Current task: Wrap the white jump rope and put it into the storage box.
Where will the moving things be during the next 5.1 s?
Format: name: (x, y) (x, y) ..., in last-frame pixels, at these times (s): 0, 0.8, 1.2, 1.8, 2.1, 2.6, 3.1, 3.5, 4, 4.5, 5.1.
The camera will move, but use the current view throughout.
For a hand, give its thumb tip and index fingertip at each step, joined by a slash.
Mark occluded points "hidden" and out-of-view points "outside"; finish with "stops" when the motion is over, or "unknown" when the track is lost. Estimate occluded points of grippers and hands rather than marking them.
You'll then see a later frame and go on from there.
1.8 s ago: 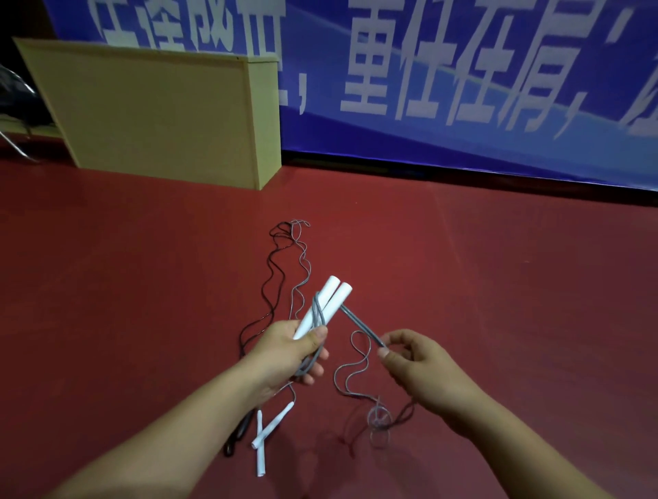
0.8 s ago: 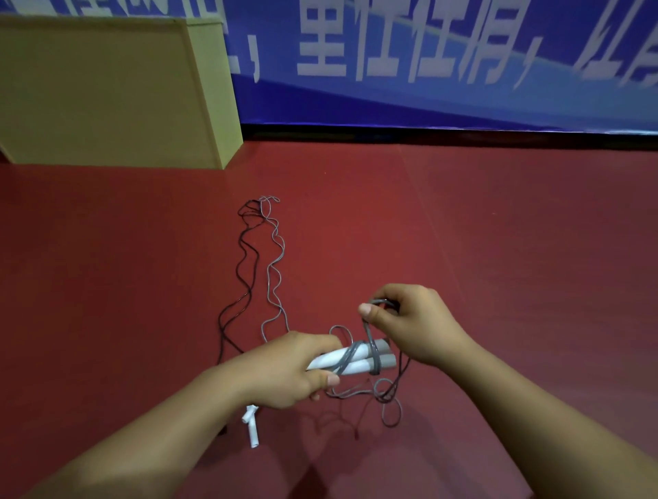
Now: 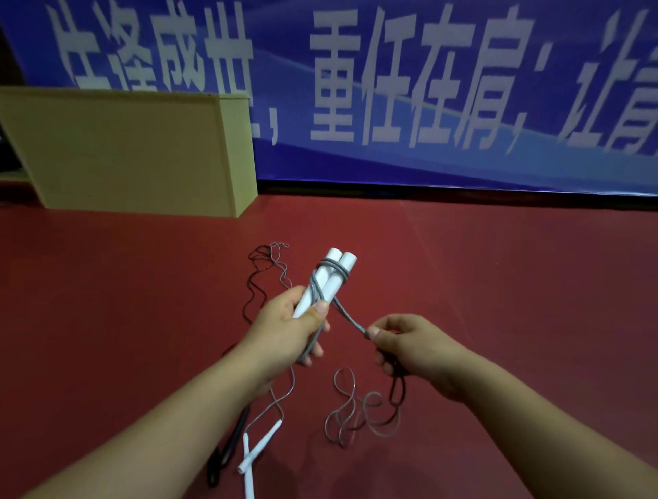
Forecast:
white-handled jump rope with gray cord: (324, 285) (332, 306) (336, 349) (368, 373) (346, 311) (298, 285) (315, 313) (343, 341) (366, 357) (336, 294) (305, 292)
left hand: (323, 303)/(328, 308) (323, 324)/(323, 321) (323, 363)/(316, 361) (355, 384)/(355, 386) (350, 331)/(345, 333) (299, 297)/(304, 300) (306, 330)/(306, 333) (332, 356)/(329, 351) (351, 373)/(356, 367) (333, 312)/(338, 315) (301, 307)/(299, 315)
right hand: (366, 330)/(366, 340) (358, 342)/(370, 369) (367, 330)/(363, 340) (371, 331)/(377, 323) (363, 326)/(360, 332) (357, 329)/(362, 338) (347, 321)/(342, 323) (361, 298)/(357, 310) (368, 304)/(379, 309) (345, 327)/(350, 344) (343, 336)/(351, 355)

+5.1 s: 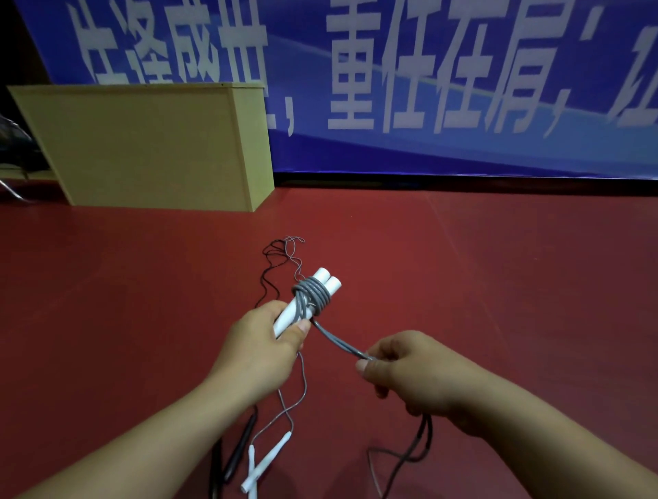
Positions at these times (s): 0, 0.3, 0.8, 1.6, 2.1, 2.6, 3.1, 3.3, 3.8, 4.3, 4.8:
white-handled jump rope with gray cord: (308, 300) (306, 306) (311, 306) (391, 392) (393, 339) (323, 298) (307, 306) (312, 322) (360, 369) (400, 420) (396, 344)
left hand: (303, 319)/(300, 328) (300, 324)/(296, 331) (304, 323)/(299, 328) (370, 405)/(362, 390) (377, 364)/(373, 374) (322, 313)/(310, 339) (305, 318)/(298, 339) (307, 333)/(294, 356) (349, 381)/(335, 374) (384, 434)/(362, 440) (361, 370)/(381, 380)
right hand: (355, 359)/(365, 382) (361, 356)/(368, 379) (334, 352)/(352, 371) (387, 333)/(403, 327) (383, 336)/(382, 350) (362, 339)/(366, 351) (362, 340)/(361, 367) (350, 353)/(364, 382) (375, 333)/(382, 357) (376, 351)/(387, 352) (400, 356)/(396, 358)

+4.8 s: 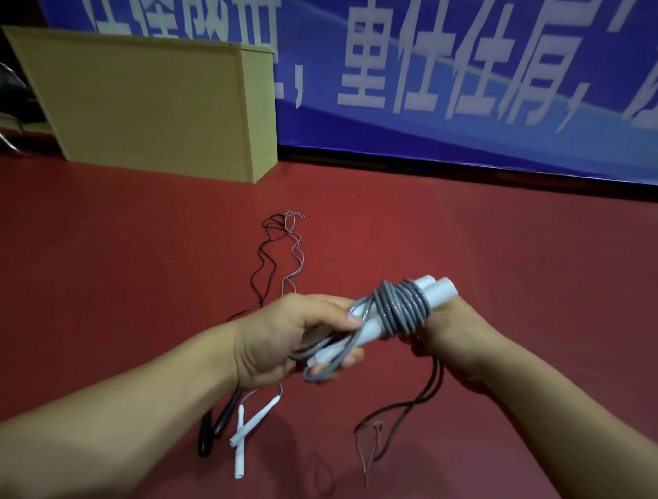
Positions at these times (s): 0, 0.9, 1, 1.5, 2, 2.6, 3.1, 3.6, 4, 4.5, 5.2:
white-handled jump rope with gray cord: (393, 311) (316, 263) (316, 268) (323, 276) (328, 287) (382, 346) (407, 337) (345, 266) (336, 281) (322, 283) (373, 361)
left hand: (359, 329)/(377, 339) (317, 288)/(308, 295) (315, 291)/(306, 297) (315, 298)/(310, 295) (317, 307)/(308, 310) (359, 360)/(349, 351) (379, 365)/(372, 363) (334, 300)/(338, 299) (324, 306)/(319, 303) (310, 304)/(300, 301) (348, 369)/(342, 359)
right hand: (395, 324)/(390, 326) (362, 325)/(365, 333) (358, 326)/(365, 334) (362, 306)/(358, 338) (360, 301)/(362, 337) (384, 298)/(384, 317) (399, 333)/(397, 314) (356, 303)/(359, 332) (351, 335)/(355, 336) (353, 311)/(379, 331) (370, 298)/(387, 312)

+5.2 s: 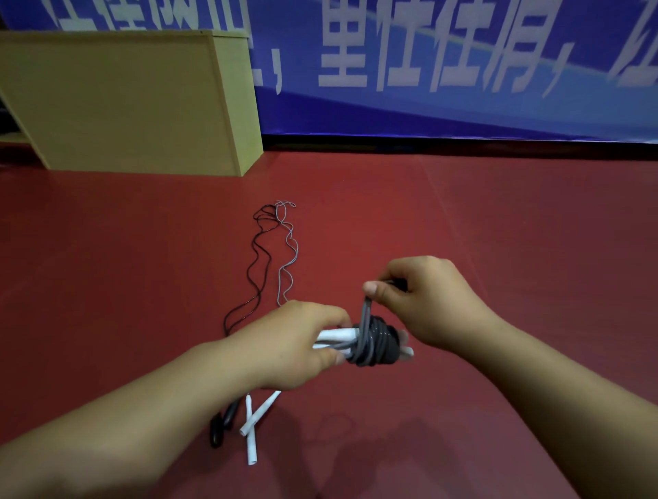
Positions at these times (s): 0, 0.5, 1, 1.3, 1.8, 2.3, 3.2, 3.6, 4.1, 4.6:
white-handled jump rope with gray cord: (370, 342) (420, 321) (335, 235) (320, 236) (313, 258) (348, 343) (391, 318) (362, 273) (341, 276) (346, 294)
left hand: (347, 352)/(339, 342) (377, 350)/(379, 332) (325, 264)/(318, 271) (313, 261)/(308, 269) (303, 279)/(296, 278) (323, 347)/(321, 341) (365, 356)/(363, 332) (345, 303)/(348, 305) (332, 293)/(309, 304) (332, 306)/(304, 309)
right hand: (362, 280)/(380, 292) (394, 275)/(397, 275) (351, 295)/(350, 297) (344, 302)/(348, 309) (338, 293)/(352, 323) (351, 305)/(363, 334) (392, 309)/(388, 301) (357, 326)/(360, 332) (357, 329)/(345, 338) (343, 327)/(361, 348)

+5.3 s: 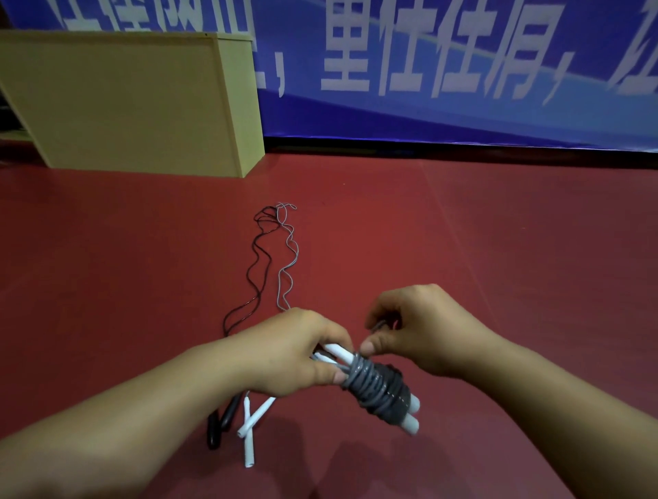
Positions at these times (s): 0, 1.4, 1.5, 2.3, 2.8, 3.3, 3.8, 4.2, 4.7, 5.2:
white-handled jump rope with gray cord: (374, 386) (342, 266) (342, 271) (337, 307) (319, 317) (318, 315) (324, 317) (333, 325) (334, 331) (334, 312)
left hand: (346, 374)/(349, 363) (323, 277)/(315, 295) (323, 282)/(314, 302) (334, 273)/(327, 278) (325, 256)/(350, 271) (329, 254)/(354, 266) (332, 261)/(347, 290) (341, 271)/(320, 314) (346, 273)/(354, 308) (346, 286)/(321, 326)
right hand: (356, 349)/(366, 327) (336, 307)/(354, 323) (335, 298)/(355, 312) (338, 286)/(346, 294) (328, 281)/(339, 294) (350, 257)/(349, 290) (350, 253)/(355, 289) (352, 261)/(356, 275) (354, 271)/(357, 281) (352, 265)/(359, 284)

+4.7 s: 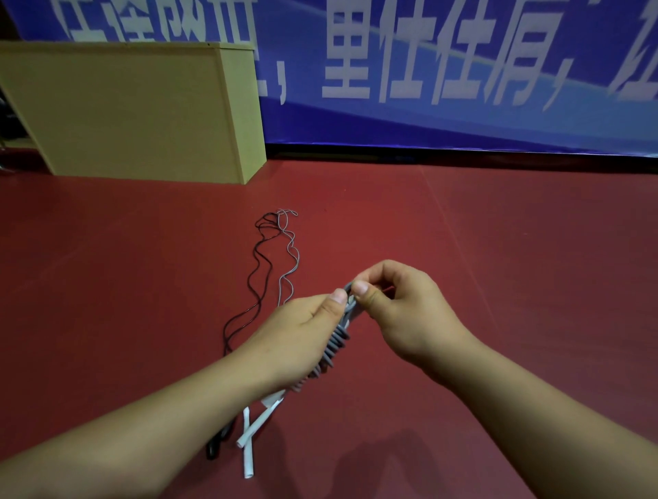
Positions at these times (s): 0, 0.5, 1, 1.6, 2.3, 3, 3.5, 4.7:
white-handled jump rope with gray cord: (332, 343) (333, 324) (332, 321) (334, 337) (231, 309) outside outside outside
left hand: (344, 284)/(353, 319) (344, 297)/(320, 338) (347, 314)/(308, 332) (352, 347)/(316, 340) (250, 306)/(222, 336) outside outside (247, 416)/(240, 433)
right hand: (353, 282)/(356, 292) (351, 276)/(357, 296) (349, 283)/(355, 308) (346, 293)/(346, 307) (248, 276)/(241, 279) outside outside (274, 409)/(274, 426)

